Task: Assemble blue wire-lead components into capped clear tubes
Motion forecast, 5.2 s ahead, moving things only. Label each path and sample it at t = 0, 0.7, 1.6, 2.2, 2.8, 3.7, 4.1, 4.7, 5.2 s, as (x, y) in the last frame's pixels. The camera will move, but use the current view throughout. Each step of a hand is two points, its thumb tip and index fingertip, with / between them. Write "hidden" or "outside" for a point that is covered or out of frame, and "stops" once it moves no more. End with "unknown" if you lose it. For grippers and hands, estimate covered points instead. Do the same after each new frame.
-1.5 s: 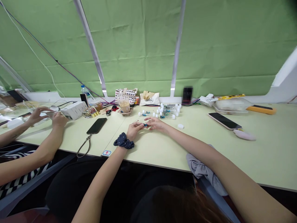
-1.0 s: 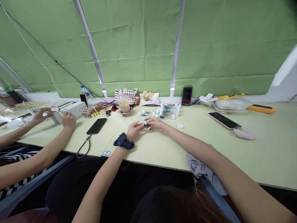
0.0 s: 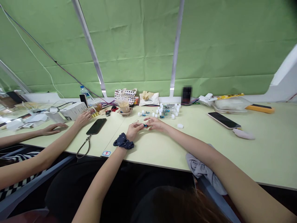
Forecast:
blue wire-lead component: (146, 126) (146, 126) (146, 126) (146, 126) (147, 131) (173, 118) (156, 111) (150, 117) (147, 119)
left hand: (144, 125)/(144, 125) (144, 125)/(145, 125) (144, 125)/(144, 125) (144, 125)/(144, 126) (147, 129)/(146, 129) (140, 124)/(137, 119) (145, 123)/(144, 119) stops
right hand: (146, 124)/(145, 121) (146, 123)/(145, 121) (146, 123)/(145, 121) (145, 124)/(144, 122) (142, 123)/(143, 125) (170, 109)/(168, 113) (160, 99)/(155, 104) (155, 106)/(151, 111) (153, 108)/(151, 113)

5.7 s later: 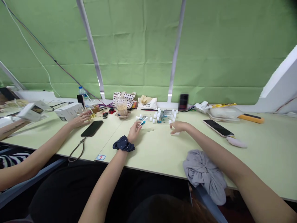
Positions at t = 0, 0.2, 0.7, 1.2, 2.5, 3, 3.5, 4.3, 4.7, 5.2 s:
white tube cap: (176, 133) (176, 133) (176, 133) (176, 133) (176, 133) (157, 116) (154, 119) (151, 122) stops
thin metal pin: (150, 131) (150, 131) (150, 131) (152, 113) hidden hidden hidden hidden hidden hidden
left hand: (142, 126)/(141, 123) (142, 126)/(141, 123) (139, 127)/(139, 124) (141, 127)/(140, 124) (144, 127)/(143, 124) (144, 128)/(145, 124) (145, 126)/(147, 125) (144, 128)/(146, 131) (145, 129)/(147, 132) (145, 128)/(146, 130)
right hand: (172, 134)/(172, 129) (173, 135)/(173, 131) (150, 132)/(151, 130) (153, 115)/(154, 116) (169, 131)/(169, 127) (156, 113)/(156, 114) (150, 114)/(153, 115) (146, 122)/(148, 124) stops

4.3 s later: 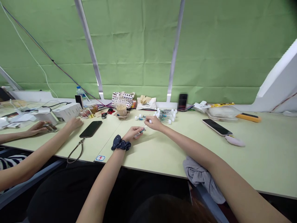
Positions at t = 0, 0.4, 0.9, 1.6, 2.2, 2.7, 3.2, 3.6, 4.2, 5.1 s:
clear tube with white cap: (140, 132) (141, 132) (142, 131) (153, 109) (148, 109) hidden hidden hidden hidden hidden
clear tube with white cap: hidden hidden hidden hidden hidden hidden (169, 117) (160, 123) (145, 128) (146, 128)
blue wire-lead component: hidden hidden hidden hidden hidden hidden hidden (157, 123) (143, 128) (144, 129)
left hand: (144, 128)/(145, 131) (144, 129)/(146, 132) (145, 128)/(145, 130) (135, 126)/(132, 124) (132, 128)/(131, 125) (134, 129)/(133, 126) (136, 129)/(135, 127) (138, 128)/(137, 125) (144, 130)/(142, 128) (146, 131)/(143, 131)
right hand: (146, 122)/(148, 124) (148, 122)/(150, 125) (146, 123)/(148, 125) (151, 113)/(149, 110) (150, 112)/(147, 110) (157, 109)/(156, 107) (167, 118)/(167, 118) (161, 126)/(161, 122) (149, 120)/(151, 126) (154, 123)/(151, 126)

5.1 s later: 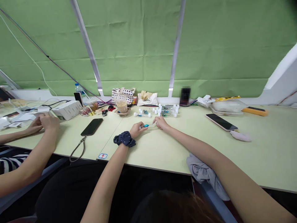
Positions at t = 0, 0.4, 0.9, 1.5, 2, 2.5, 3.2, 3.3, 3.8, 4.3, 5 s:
clear tube with white cap: (148, 125) (148, 126) (145, 123) (142, 122) (142, 122) (137, 121) (131, 119) (130, 120) (129, 120) (128, 121) hidden
blue wire-lead component: (146, 126) (145, 126) (144, 123) (141, 122) (141, 122) (148, 125) (151, 128) stops
white tube cap: hidden hidden (156, 122) (157, 124) (157, 123) (159, 122) hidden hidden hidden (179, 122) (179, 122)
clear tube with white cap: hidden hidden hidden hidden hidden hidden hidden (171, 108) (162, 107) (146, 123) (143, 121)
blue wire-lead component: hidden hidden hidden hidden hidden hidden hidden hidden (160, 108) (144, 123) (138, 122)
white tube cap: hidden hidden hidden hidden hidden hidden hidden hidden (169, 107) (154, 122) (154, 117)
left hand: (148, 128)/(145, 128) (147, 128)/(145, 129) (144, 123)/(141, 125) (140, 121)/(138, 124) (139, 120)/(137, 124) unknown
right hand: (155, 119)/(153, 122) (156, 119)/(153, 123) (153, 117)/(152, 119) (153, 120)/(149, 121) (153, 120)/(153, 122) (156, 119)/(157, 122) (171, 115)/(173, 112) (173, 113)/(175, 108) (164, 108)/(166, 109) (152, 116)/(153, 123) (152, 120)/(151, 116)

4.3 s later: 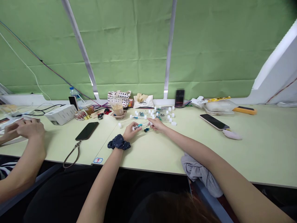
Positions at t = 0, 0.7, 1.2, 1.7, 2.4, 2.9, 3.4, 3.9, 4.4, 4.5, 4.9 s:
clear tube with white cap: (141, 126) (138, 123) (138, 126) (131, 124) (132, 123) (129, 123) (126, 125) (120, 126) stops
blue wire-lead component: (140, 126) (134, 124) (135, 126) (150, 122) (152, 121) stops
white tube cap: (149, 124) (149, 119) (148, 126) (156, 123) hidden hidden hidden (183, 123) stops
clear tube with white cap: hidden hidden hidden hidden hidden hidden (167, 116) (145, 123) (140, 124) stops
green wire-lead component: hidden hidden hidden hidden hidden hidden hidden (143, 124) (138, 125) stops
left hand: (141, 128)/(139, 126) (132, 121)/(130, 128) (133, 122)/(130, 127) (129, 122)/(127, 124) (130, 123)/(126, 119) (126, 122)/(122, 120) (124, 125)/(121, 121) (138, 127)/(137, 121) (136, 125)/(135, 127) (136, 125)/(135, 127) (133, 122)/(132, 129)
right hand: (147, 118)/(148, 125) (147, 122)/(146, 118) (146, 129)/(142, 125) (155, 125)/(153, 125) (171, 127)/(172, 122) (179, 121)/(179, 115) (172, 119)/(173, 115) (149, 115)/(154, 118) (147, 118)/(151, 122) stops

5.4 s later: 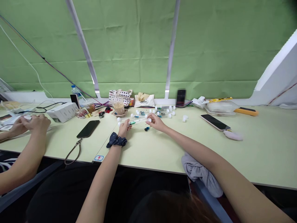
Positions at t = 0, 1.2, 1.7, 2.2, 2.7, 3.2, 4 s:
green wire-lead component: (133, 123) (149, 124) stops
clear tube with white cap: hidden hidden hidden (163, 117) (153, 117) (142, 122) (139, 121)
right hand: (146, 123)/(147, 119) (160, 127)/(159, 122) (175, 117)/(175, 112) (168, 119)/(170, 116) (155, 112)/(160, 115) (148, 117)/(152, 120) (148, 121)/(150, 119)

